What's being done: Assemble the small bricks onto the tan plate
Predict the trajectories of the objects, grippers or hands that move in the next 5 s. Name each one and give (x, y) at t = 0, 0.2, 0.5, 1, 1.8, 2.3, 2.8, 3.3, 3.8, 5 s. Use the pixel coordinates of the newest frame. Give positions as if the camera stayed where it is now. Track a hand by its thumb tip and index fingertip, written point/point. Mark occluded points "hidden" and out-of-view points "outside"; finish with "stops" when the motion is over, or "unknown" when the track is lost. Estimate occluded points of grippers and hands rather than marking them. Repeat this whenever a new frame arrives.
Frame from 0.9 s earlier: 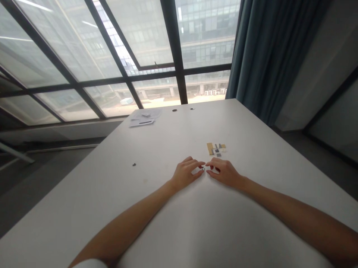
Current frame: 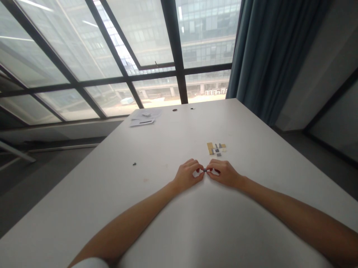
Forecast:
small dark gray brick: (205, 170) (205, 170) (206, 170) (227, 144) (225, 154) stops
right hand: (210, 172)/(207, 172) (209, 171)/(207, 173) (210, 170)/(208, 172) (229, 146)/(228, 146) (228, 154)/(227, 155) (227, 154)/(227, 156) (227, 153)/(228, 156) (228, 149)/(230, 154) (211, 178)/(216, 182) (211, 180)/(215, 183)

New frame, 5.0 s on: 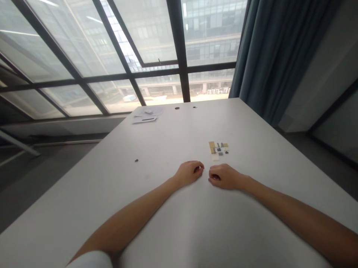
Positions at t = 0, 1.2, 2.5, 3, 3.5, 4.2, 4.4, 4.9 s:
small dark gray brick: (136, 160) (136, 160) (164, 160) (199, 171) (205, 174) (227, 155) stops
left hand: (201, 170)/(204, 170) (150, 158)/(145, 161) (164, 161)/(167, 160) (195, 173)/(199, 171) (202, 175)/(204, 174) (199, 170)/(201, 171) (199, 171)/(200, 174) (199, 171)/(199, 175)
right hand: (212, 179)/(216, 181) (211, 179)/(216, 182) (211, 178)/(215, 181) (209, 173)/(207, 173) (210, 174)/(207, 176) (230, 156)/(228, 157) (232, 156)/(232, 159) (231, 157)/(231, 160)

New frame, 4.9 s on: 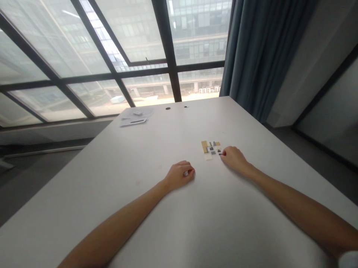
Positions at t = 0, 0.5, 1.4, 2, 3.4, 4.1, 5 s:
left hand: (192, 172)/(193, 176) (193, 172)/(193, 176) (194, 173)/(194, 177) (194, 173)/(194, 177) (195, 188)/(194, 170) stops
right hand: (224, 156)/(224, 158) (223, 155)/(223, 157) (223, 155)/(223, 157) (222, 154)/(222, 157) (203, 190)/(199, 175) (203, 189)/(199, 175) (204, 182)/(201, 169)

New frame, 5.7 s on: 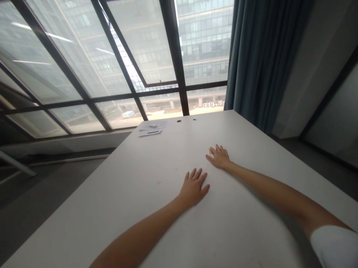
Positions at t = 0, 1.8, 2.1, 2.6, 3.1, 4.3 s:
bunch of tan, gray and white bricks: hidden (206, 164) (210, 164) hidden hidden (167, 187)
left hand: (207, 185)/(207, 173) (206, 156)/(205, 150) (214, 168)/(214, 157) (193, 174)/(197, 165) (177, 186)/(177, 171) (175, 183)/(174, 170)
right hand: (207, 155)/(211, 148) (220, 145)/(214, 143) (224, 147)/(215, 144) (222, 146)/(212, 145) (172, 169)/(171, 168) (188, 157)/(178, 160)

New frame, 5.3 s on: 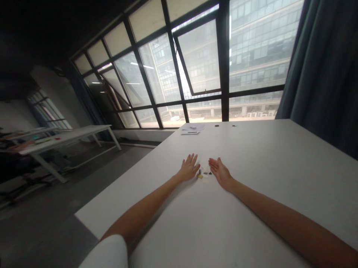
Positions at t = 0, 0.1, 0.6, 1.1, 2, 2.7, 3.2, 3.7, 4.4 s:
bunch of tan, gray and white bricks: (204, 173) (203, 173) (196, 172) (193, 172) (195, 174) (194, 172) stops
left hand: (199, 166)/(198, 156) (198, 170)/(198, 159) (190, 169)/(191, 161) (189, 173)/(190, 163) (197, 172)/(200, 162) (204, 178)/(207, 167) (229, 171)/(223, 159) (240, 185)/(238, 174) (241, 186)/(240, 174)
right hand: (218, 159)/(209, 159) (219, 159)/(210, 158) (207, 159)/(201, 163) (197, 178)/(197, 164) (203, 153)/(203, 149) (217, 149)/(212, 148) (245, 156)/(232, 152) (256, 171)/(243, 170) (247, 178)/(245, 174)

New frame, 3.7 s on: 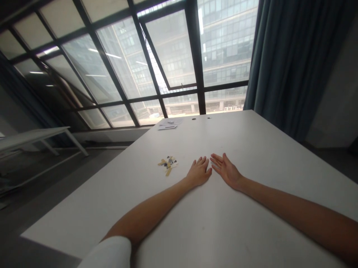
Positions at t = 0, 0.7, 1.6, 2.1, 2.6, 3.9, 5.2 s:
long tan plate: (168, 172) (168, 172) (177, 174) (181, 175) (214, 165) stops
left hand: (211, 169)/(210, 160) (212, 169)/(211, 160) (170, 173)/(165, 174) (177, 177)/(176, 177) (210, 170)/(210, 169) (207, 164)/(207, 162) (208, 164)/(208, 162)
right hand: (222, 154)/(212, 155) (214, 161)/(213, 158) (215, 162)/(213, 160) (212, 165)/(210, 164) (214, 169)/(211, 164) (217, 165)/(214, 163) (219, 164)/(217, 164)

